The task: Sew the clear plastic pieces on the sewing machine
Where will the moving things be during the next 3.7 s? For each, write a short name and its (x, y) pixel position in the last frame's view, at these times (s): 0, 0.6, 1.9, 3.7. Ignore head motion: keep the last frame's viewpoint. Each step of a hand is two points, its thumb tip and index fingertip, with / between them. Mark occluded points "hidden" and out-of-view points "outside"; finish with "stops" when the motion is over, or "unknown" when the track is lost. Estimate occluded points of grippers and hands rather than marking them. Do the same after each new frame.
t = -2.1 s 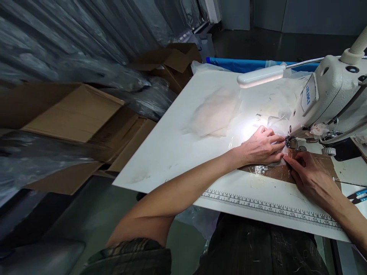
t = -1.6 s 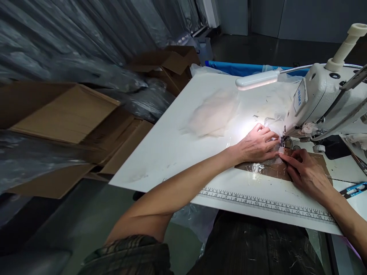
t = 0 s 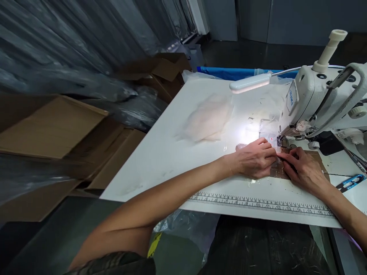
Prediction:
clear plastic piece: (275, 155) (272, 151) (268, 136) (270, 75)
left hand: (271, 165)/(270, 163) (268, 164)/(272, 159) (273, 159)/(273, 146) (271, 84)/(272, 86)
right hand: (284, 161)/(278, 154) (283, 159)/(276, 149) (293, 142)/(292, 153) (306, 176)/(305, 163)

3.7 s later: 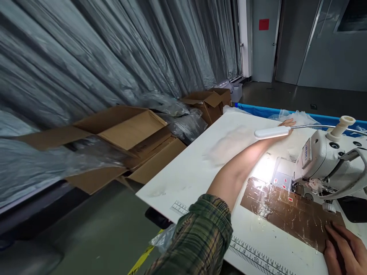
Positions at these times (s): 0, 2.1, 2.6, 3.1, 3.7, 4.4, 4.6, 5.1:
clear plastic piece: hidden (267, 204) (271, 232) (276, 205) (285, 208) (284, 212) (277, 199) (283, 200)
left hand: (293, 127)/(294, 128) (262, 195)/(263, 189) (283, 252)/(283, 249) (261, 180)/(262, 180) (285, 203)/(287, 203) (284, 190)/(280, 194) (288, 183)/(286, 182) (280, 211)/(272, 213)

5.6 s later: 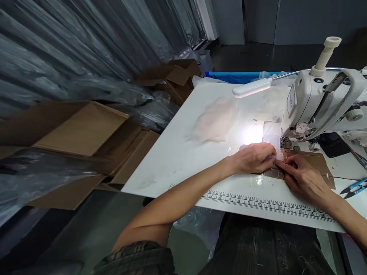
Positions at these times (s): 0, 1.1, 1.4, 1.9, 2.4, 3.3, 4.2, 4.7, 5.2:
clear plastic piece: (274, 160) (275, 158) (274, 159) (273, 159) (274, 159) (274, 153) (274, 152) (275, 151) (275, 156)
left hand: (274, 157)/(272, 159) (274, 160)/(274, 161) (274, 161)/(272, 162) (275, 163)/(272, 151) (278, 163)/(275, 149) (275, 153)/(277, 144) (276, 153)/(277, 146) (277, 152)/(277, 144) (272, 165)/(274, 164)
right hand: (286, 173)/(275, 164) (290, 157)/(280, 150) (289, 166)/(277, 164) (289, 166)/(277, 162) (288, 166)/(277, 161) (287, 162)/(277, 155) stops

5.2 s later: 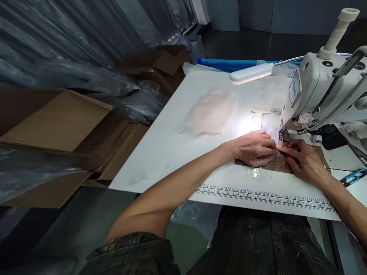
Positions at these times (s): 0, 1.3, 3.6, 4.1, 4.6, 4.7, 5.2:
clear plastic piece: hidden hidden hidden (214, 118) (253, 151) (256, 154) (252, 153)
left hand: (271, 158)/(272, 157) (270, 155)/(272, 150) (259, 128)/(263, 119) (211, 121)/(214, 121) (254, 158)/(252, 162) (257, 156)/(254, 160) (245, 136)/(247, 138)
right hand: (287, 155)/(276, 149) (284, 150)/(278, 143) (298, 175)/(295, 160) unknown

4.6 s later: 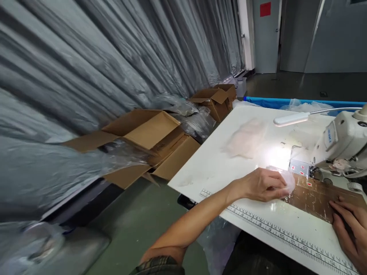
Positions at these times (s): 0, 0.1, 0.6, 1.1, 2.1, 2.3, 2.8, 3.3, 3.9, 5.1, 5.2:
clear plastic piece: (283, 181) (286, 185) (281, 183) (316, 222) (296, 182) (293, 180) (301, 189) (303, 189) (303, 187) hidden hidden
left hand: (285, 189)/(281, 193) (287, 188)/(283, 191) (276, 165)/(277, 167) (341, 212)/(321, 202) (292, 158)/(290, 155) (291, 153)/(291, 149) (305, 199)/(309, 180) (312, 187)/(315, 179) (305, 186)/(302, 188) outside outside
right hand: (333, 219)/(329, 201) (333, 218)/(328, 201) (336, 217)/(329, 201) (335, 219)/(318, 183) (316, 187)/(312, 186) (313, 186)/(310, 185) (315, 184)/(316, 187) (315, 193)/(310, 191) (316, 189)/(304, 179) outside outside

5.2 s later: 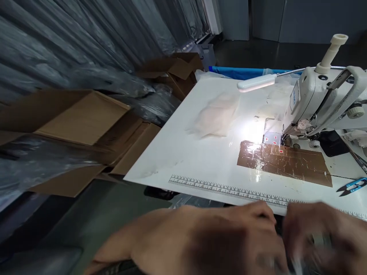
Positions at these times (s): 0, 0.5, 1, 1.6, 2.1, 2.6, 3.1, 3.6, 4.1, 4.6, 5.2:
clear plastic piece: hidden (265, 237) (256, 198) (266, 158) (274, 158) (273, 159) (273, 156) (274, 157) (274, 156) stops
left hand: outside (254, 243)/(252, 248) (263, 177)/(262, 180) (259, 137)/(258, 137) (280, 167)/(281, 149) (278, 159)/(279, 155) (279, 160)/(271, 158) (276, 158)/(270, 161) stops
right hand: (294, 249)/(290, 246) (298, 236)/(295, 239) (287, 198)/(281, 198) (284, 156)/(284, 159) (285, 152)/(286, 154) (285, 159)/(279, 157) (285, 157)/(276, 151) (286, 158)/(276, 151) (287, 158)/(277, 150) (288, 160)/(276, 153) (293, 157)/(282, 150)

